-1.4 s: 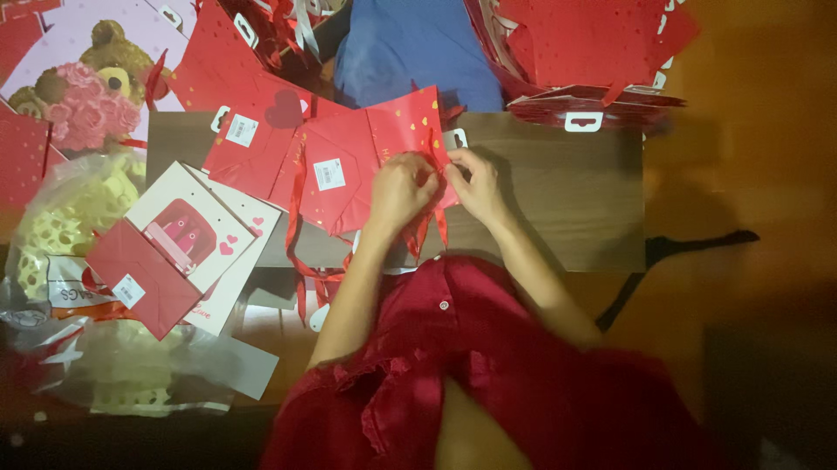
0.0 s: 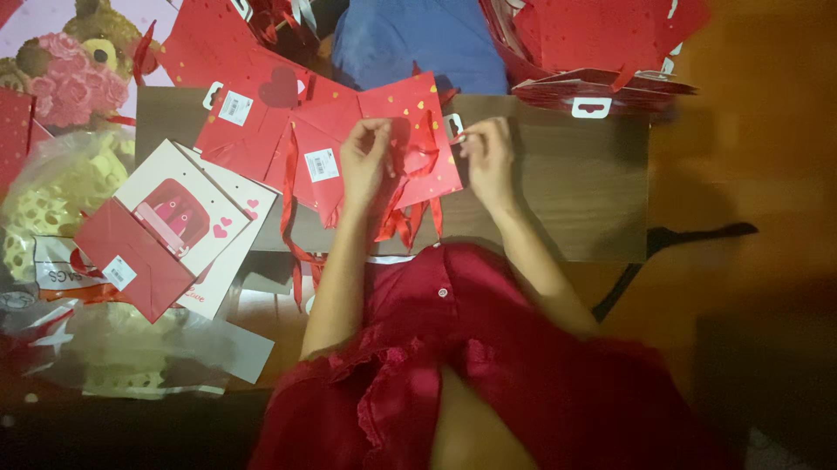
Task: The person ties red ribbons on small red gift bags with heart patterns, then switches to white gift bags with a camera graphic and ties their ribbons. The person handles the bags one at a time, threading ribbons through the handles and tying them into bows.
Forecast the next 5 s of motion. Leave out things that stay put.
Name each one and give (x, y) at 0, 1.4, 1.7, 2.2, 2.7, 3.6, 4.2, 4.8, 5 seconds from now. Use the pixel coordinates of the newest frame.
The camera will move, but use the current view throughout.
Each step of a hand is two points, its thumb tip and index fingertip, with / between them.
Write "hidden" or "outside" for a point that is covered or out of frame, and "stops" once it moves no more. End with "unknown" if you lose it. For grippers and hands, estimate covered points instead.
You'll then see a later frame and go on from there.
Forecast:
red gift bag with gold hearts: (375, 146) (400, 110) (386, 54) (423, 26) (413, 45) stops
red gift bag with gold hearts and heart tag: (268, 124) (268, 124) (268, 124) (268, 124) (268, 124) (248, 131) (243, 136) (326, 134) (337, 127)
small stack of gift bags with red Valentine's bag on top: hidden hidden hidden hidden hidden hidden (327, 133) (359, 144) (358, 143)
red satin ribbon: (416, 150) (465, 119) (450, 53) (477, 28) (472, 41) stops
left hand: (388, 129)/(392, 129) (393, 129)/(395, 136) (404, 130)/(405, 136) (424, 137)/(420, 145) (395, 144)/(374, 112) (390, 155)/(378, 122) (396, 159)/(391, 133) (452, 159)/(433, 121) (456, 170)/(442, 138)
right hand: (475, 136)/(473, 132) (490, 121)/(482, 130) (475, 50)/(464, 58) (502, 16)/(501, 2) (428, 86)/(424, 70) (397, 114)/(400, 81) (414, 126)/(415, 130) (485, 112)/(482, 110) (483, 120)/(481, 110)

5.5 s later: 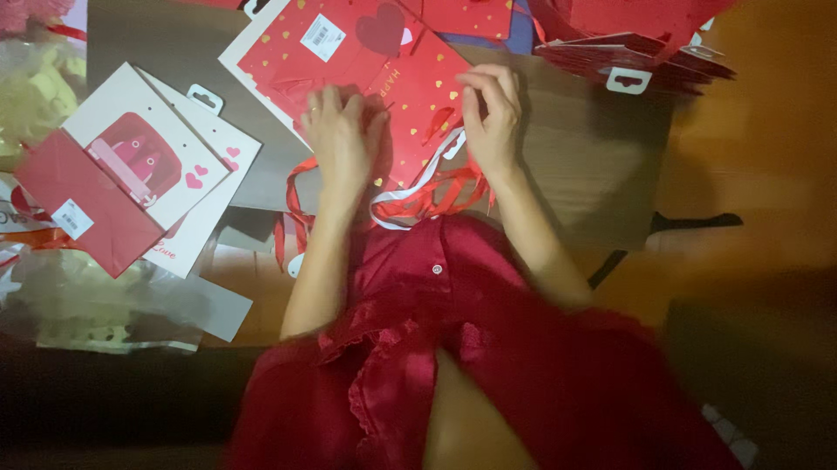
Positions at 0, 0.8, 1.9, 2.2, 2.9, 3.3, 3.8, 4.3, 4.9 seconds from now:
red gift bag with gold hearts and heart tag: (366, 81) (369, 79) (368, 73) (360, 66) (373, 62) (418, 25) (391, 88) stops
small stack of gift bags with red Valentine's bag on top: (343, 86) (294, 54) stops
red satin ribbon: (327, 150) (439, 114) (415, 84) (405, 67) hidden hidden hidden hidden hidden
left hand: (384, 119)/(368, 102) (441, 151)/(417, 101) (392, 109)/(390, 122) (365, 93)/(371, 109) (360, 87)/(370, 81) (342, 56)/(386, 55) (434, 69)/(442, 50) (429, 69)/(436, 62) (439, 70)/(435, 63)
right hand: (469, 89)/(464, 81) (453, 122)/(455, 115) (476, 159)/(484, 168) (471, 150)/(483, 160) (461, 96)/(457, 82) (482, 56)/(477, 65) (467, 102)/(468, 111) (454, 71)/(453, 48) (456, 83)/(455, 55)

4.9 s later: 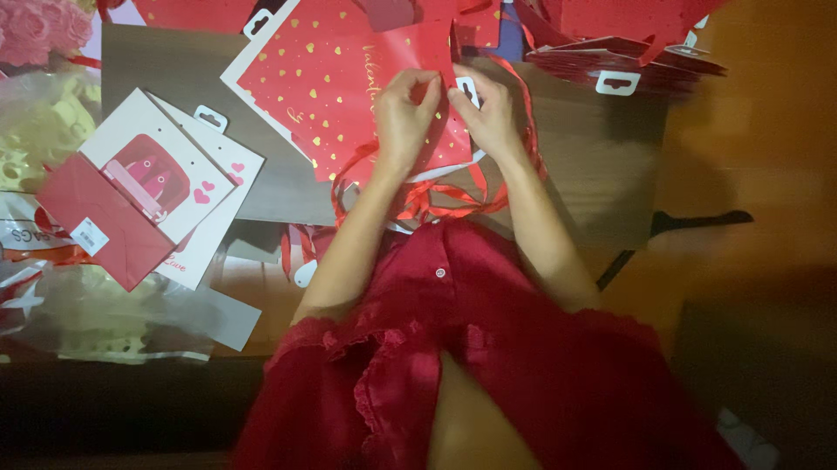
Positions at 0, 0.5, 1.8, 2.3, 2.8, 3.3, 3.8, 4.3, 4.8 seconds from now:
red satin ribbon: hidden hidden (424, 130) (418, 114) (439, 107) (402, 96) (410, 98) (414, 101) (417, 113)
left hand: (436, 81)/(432, 75) (446, 86)/(439, 85) (432, 117)/(437, 82) (421, 127)/(427, 100) (451, 122)/(454, 91) (430, 123)/(431, 100) (432, 127)/(434, 107) (433, 135)/(437, 124) (449, 148)/(457, 134)
right hand: (454, 94)/(451, 66) (469, 96)/(456, 88) (456, 85)/(455, 52) (456, 86)/(446, 74) (453, 87)/(448, 75) (463, 76)/(461, 51) (489, 99)/(505, 64) (460, 126)/(458, 111) (458, 129)/(456, 119)

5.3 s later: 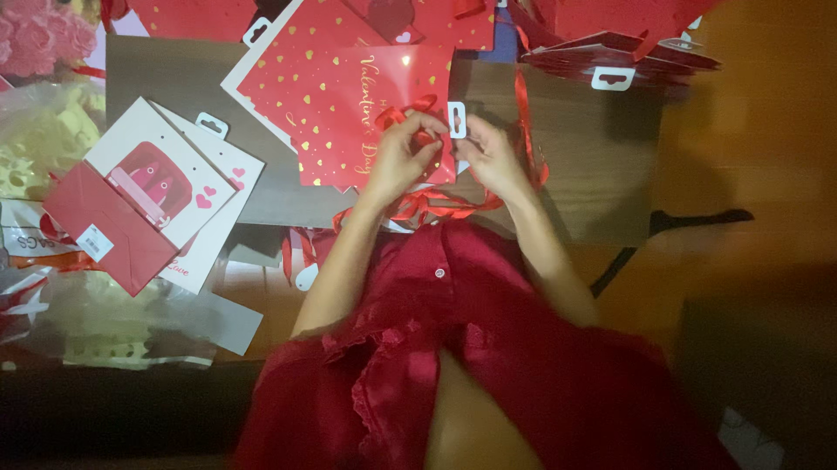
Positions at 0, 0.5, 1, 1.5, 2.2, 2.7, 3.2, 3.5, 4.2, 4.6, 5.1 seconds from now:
red gift bag with gold hearts and heart tag: (377, 115) (379, 113) (376, 116) (376, 114) (391, 99) hidden hidden hidden (487, 14) outside (396, 13)
red satin ribbon: (408, 114) (415, 112) (418, 108) (429, 113) (434, 113) (497, 41) (521, 31) hidden hidden hidden (475, 15)
left hand: (437, 145)/(442, 132) (435, 142)/(436, 120) (428, 127)/(426, 105) (422, 118)/(437, 111) (392, 114)/(397, 101) (366, 108)/(369, 100) (369, 108)/(362, 89) (366, 111)/(333, 83) (386, 115)/(385, 104) (403, 125)/(398, 107) (415, 161)/(400, 115)
right hand: (457, 143)/(447, 126) (455, 143)/(448, 124) (502, 112)/(504, 91) (461, 124)/(468, 90) (475, 124)/(489, 86) (535, 48)/(559, 6) (561, 40)/outside (572, 37)/outside (552, 36)/(534, 25) outside (493, 34)/outside

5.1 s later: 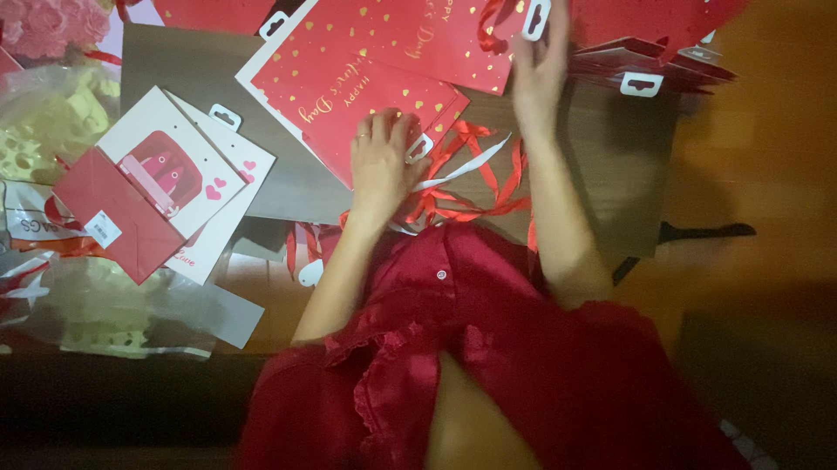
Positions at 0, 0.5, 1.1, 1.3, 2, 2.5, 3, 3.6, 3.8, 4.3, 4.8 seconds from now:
red gift bag with gold hearts and heart tag: (442, 29) (407, 19) outside (424, 10) stops
small stack of gift bags with red Valentine's bag on top: (353, 94) (353, 94) (353, 94) (353, 94) (353, 94) (353, 94) (353, 94) (256, 90) (355, 130) (395, 151) (457, 38)
stack of gift bags with white 'Packed with Love' bag on top: hidden hidden hidden hidden (434, 53) (408, 75) (396, 81) (380, 121) (386, 140) (410, 164) (452, 120)
red satin ribbon: (493, 23) (462, 17) outside (473, 1) stops
left hand: (424, 164)/(412, 117) (424, 162)/(409, 119) (442, 128)/(440, 105) (447, 125)/(446, 101) (377, 127)/(357, 94) (291, 106)/(240, 79) (385, 127)/(333, 79) (363, 61)/(289, 13) (365, 110)/(290, 70) (351, 144)/(293, 103) (360, 127)/(334, 71)
right hand: (509, 42)/outside (451, 58)/(471, 15) (514, 15)/outside (533, 9)/outside (503, 145)/(483, 98) (406, 185)/(413, 131) (472, 66)/(490, 17) (432, 199)/(459, 123) (446, 177)/(475, 109) (492, 141)/(517, 96) (533, 147)/(588, 84)

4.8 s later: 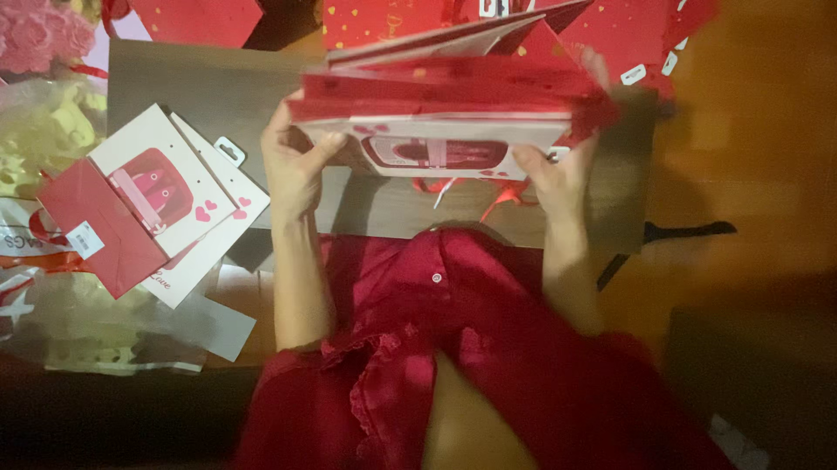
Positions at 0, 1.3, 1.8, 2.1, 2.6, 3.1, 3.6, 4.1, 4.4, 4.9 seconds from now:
small stack of gift bags with red Valentine's bag on top: (445, 50) (419, 123) (389, 116) hidden hidden hidden hidden hidden hidden hidden
stack of gift bags with white 'Packed with Love' bag on top: (438, 128) (420, 138) (393, 147) (395, 150) (395, 149) (383, 140) stops
red satin ribbon: hidden (547, 86) (547, 86) (547, 86) (547, 86) (547, 86) (551, 79) (469, 109) (467, 127) (466, 128)
left hand: (348, 137)/(322, 82) (439, 137)/(425, 117) (441, 140)/(427, 116) (427, 96)/(434, 61) (476, 141)/(471, 127) (450, 128)/(447, 126) (459, 133)/(452, 124) (463, 131)/(457, 119) (448, 123)/(454, 114) (456, 140)/(449, 133)
right hand: (518, 153)/(567, 92) (541, 125)/(546, 64) (475, 133)/(509, 65) (477, 97)/(487, 51) (527, 104)/(523, 86) (532, 108)/(532, 97) (547, 87)/(562, 72) (476, 113)/(473, 109) (471, 132)/(470, 124) (453, 130)/(455, 122)

